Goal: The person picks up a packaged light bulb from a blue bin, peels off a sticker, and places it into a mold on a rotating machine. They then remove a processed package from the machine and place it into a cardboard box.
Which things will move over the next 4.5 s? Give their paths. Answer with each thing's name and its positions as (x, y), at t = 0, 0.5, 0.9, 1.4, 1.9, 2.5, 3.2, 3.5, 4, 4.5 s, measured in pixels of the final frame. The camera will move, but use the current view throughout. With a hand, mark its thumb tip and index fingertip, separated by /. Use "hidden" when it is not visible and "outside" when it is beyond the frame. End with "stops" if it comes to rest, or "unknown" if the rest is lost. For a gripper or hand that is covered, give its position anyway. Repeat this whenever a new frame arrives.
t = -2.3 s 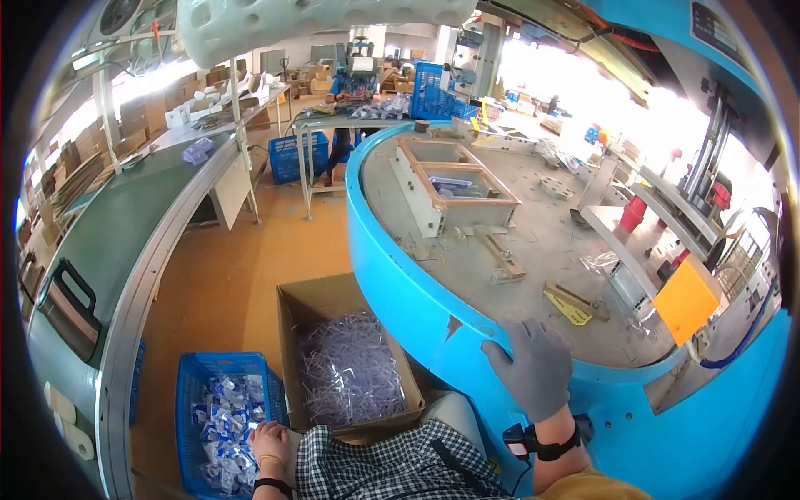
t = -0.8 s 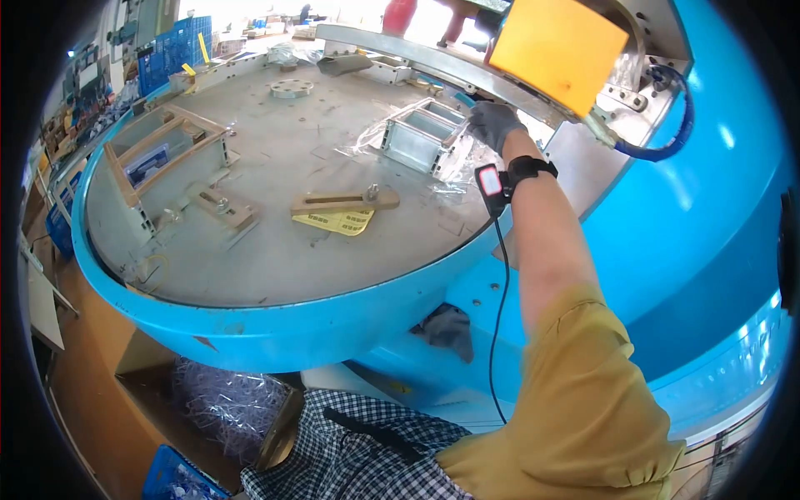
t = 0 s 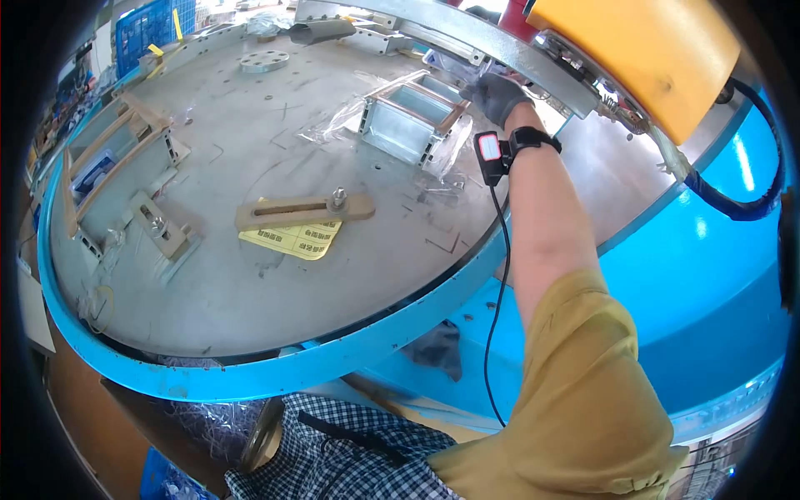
blue-carded bulb blister pack: hidden (437, 91) (367, 71) (289, 58) hidden outside outside outside outside outside

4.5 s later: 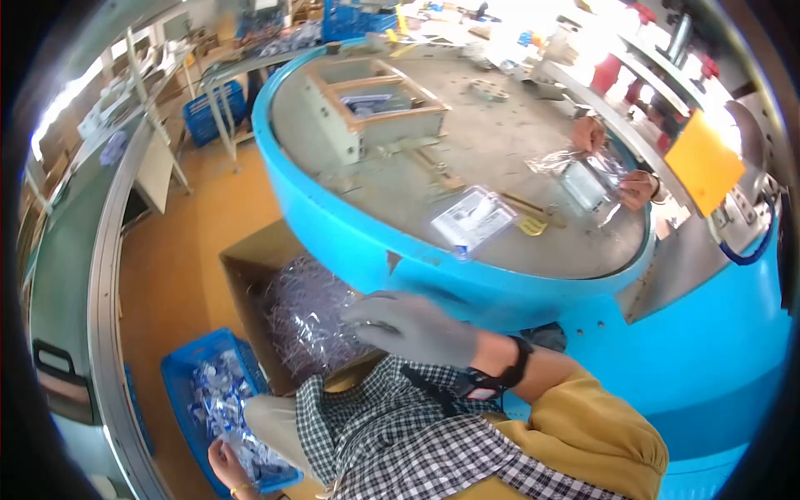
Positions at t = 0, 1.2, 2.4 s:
blue-carded bulb blister pack: (474, 219) (331, 349) (356, 389)
left hand: (223, 445)/(219, 442) (307, 371)/(303, 371) (340, 391)/(332, 382)
right hand: (366, 333)/(358, 317) (365, 336)/(354, 317) (353, 384)/(347, 377)

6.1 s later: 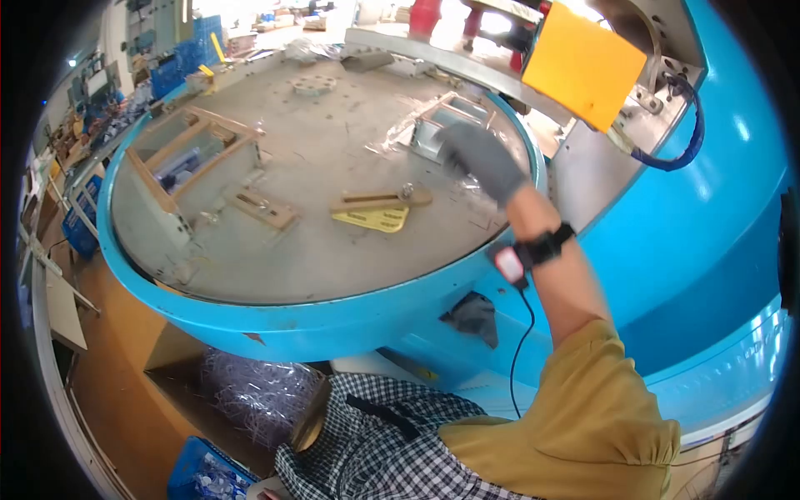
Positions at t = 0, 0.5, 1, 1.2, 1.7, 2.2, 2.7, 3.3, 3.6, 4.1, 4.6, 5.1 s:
blue-carded bulb blister pack: hidden hidden hidden (473, 95) (461, 104) (333, 180) (313, 232) (227, 462) (263, 466) (278, 464) (275, 471) outside

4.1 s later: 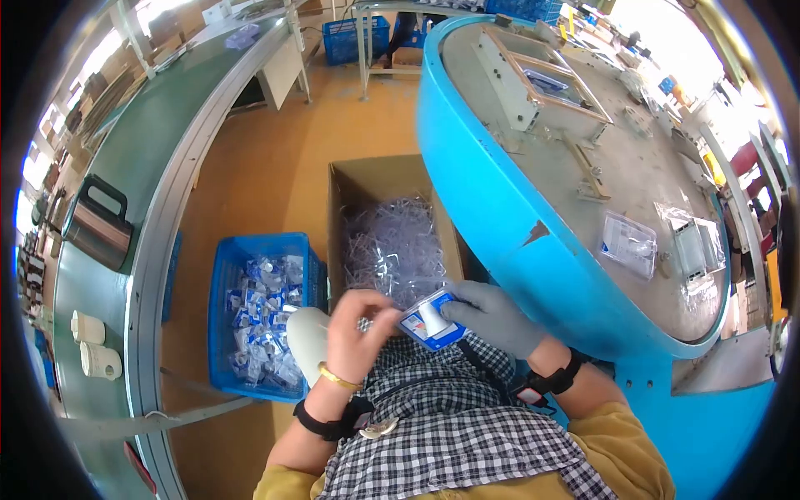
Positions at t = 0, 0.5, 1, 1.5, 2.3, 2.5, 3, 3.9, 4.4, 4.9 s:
blue-carded bulb blister pack: (434, 320) (407, 322) (274, 360) hidden hidden hidden hidden hidden hidden hidden
blue-carded bulb blister pack: (629, 244) (629, 244) (629, 244) (629, 244) (471, 333) (454, 329) (434, 341) (375, 343) (394, 338) (417, 338)
left hand: (392, 314)/(387, 300) (390, 328)/(387, 324) (258, 346)/(250, 340) (308, 321)/(301, 312) (441, 341)/(424, 311) (433, 342)/(418, 323) (434, 346)/(431, 326) (341, 331)/(349, 329) (349, 320)/(365, 329) (377, 333)/(373, 339)
right hand: (446, 311)/(439, 303) (436, 277)/(439, 280) (444, 271)/(442, 265) (673, 268)/(672, 249) (491, 324)/(488, 313) (467, 332)/(467, 317) (444, 330)/(449, 324) (446, 268)/(451, 263) (426, 303)/(420, 295) (437, 330)/(432, 326)

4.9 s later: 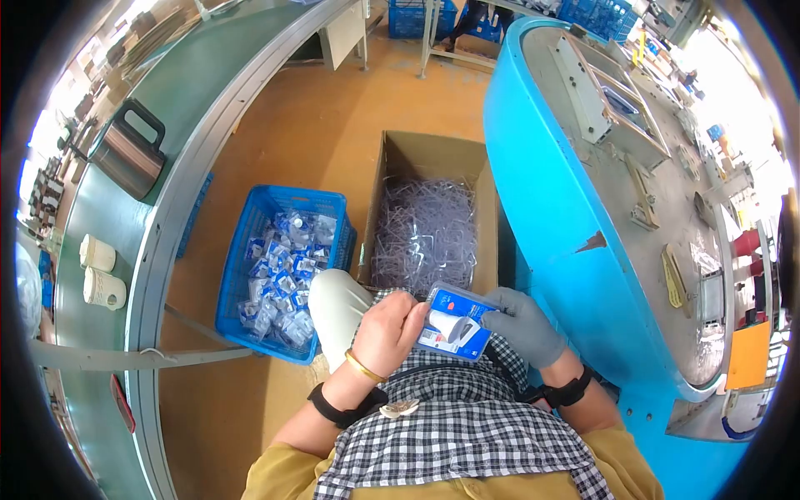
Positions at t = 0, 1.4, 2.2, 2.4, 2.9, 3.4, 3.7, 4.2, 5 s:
blue-carded bulb blister pack: hidden hidden hidden hidden hidden hidden (745, 296) (736, 274) (648, 255)
left hand: (423, 309)/(416, 315) (441, 323)/(437, 319) (306, 301)/(295, 299) (367, 301)/(362, 306) (426, 319)/(413, 304) (422, 317)/(416, 307) (403, 315)/(399, 306) (417, 315)/(407, 306) (513, 313)/(518, 295)
right hand: (482, 317)/(476, 313) (480, 321)/(485, 314) (671, 310)/(673, 297) (732, 306)/(722, 302) (749, 317)/(753, 317) (753, 312)/(757, 307) (750, 314)/(751, 312) (731, 306)/(735, 305) (693, 222)/(698, 226)

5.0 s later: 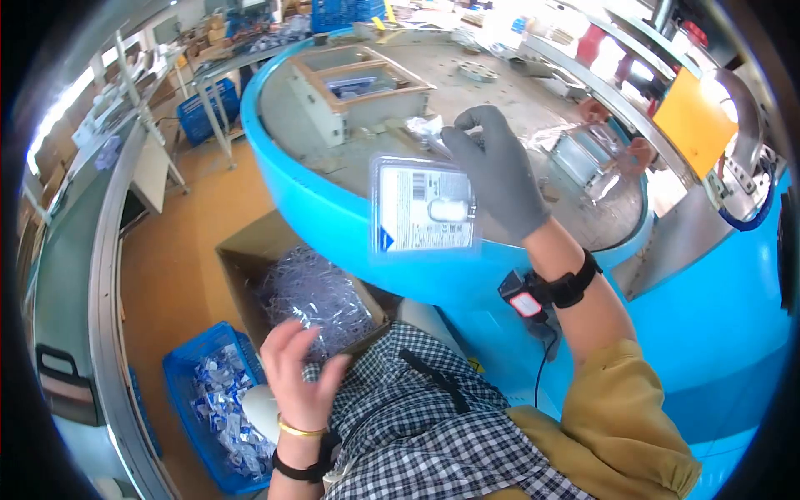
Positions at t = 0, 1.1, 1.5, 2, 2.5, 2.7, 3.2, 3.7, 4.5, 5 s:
blue-carded bulb blister pack: (425, 206) (329, 379) (312, 369) (253, 398) (239, 443) hidden hidden hidden hidden hidden
blue-carded bulb blister pack: (428, 130) (428, 130) (428, 130) (428, 130) (428, 130) (410, 124) (382, 205) (316, 348) (337, 358) (335, 323)
clear plastic trim strip: hidden hidden hidden hidden hidden hidden hidden hidden (290, 352) (322, 379)
left hand: (336, 353)/(320, 340) (291, 350)/(301, 346) (307, 371)/(293, 360) (249, 408)/(240, 407) (229, 439)/(220, 437) (234, 422)/(231, 420) (259, 387)/(241, 370) (300, 388)/(291, 382) (303, 379)/(295, 372) (299, 437)/(296, 433)
right hand: (448, 135)/(466, 130) (315, 351)/(312, 355) (307, 360)/(307, 349) (311, 298)/(319, 299) (334, 240)/(328, 229) (394, 122)/(407, 112) (388, 166)/(394, 159) (330, 322)/(322, 317) (328, 348)/(325, 345) (332, 306)/(324, 308)

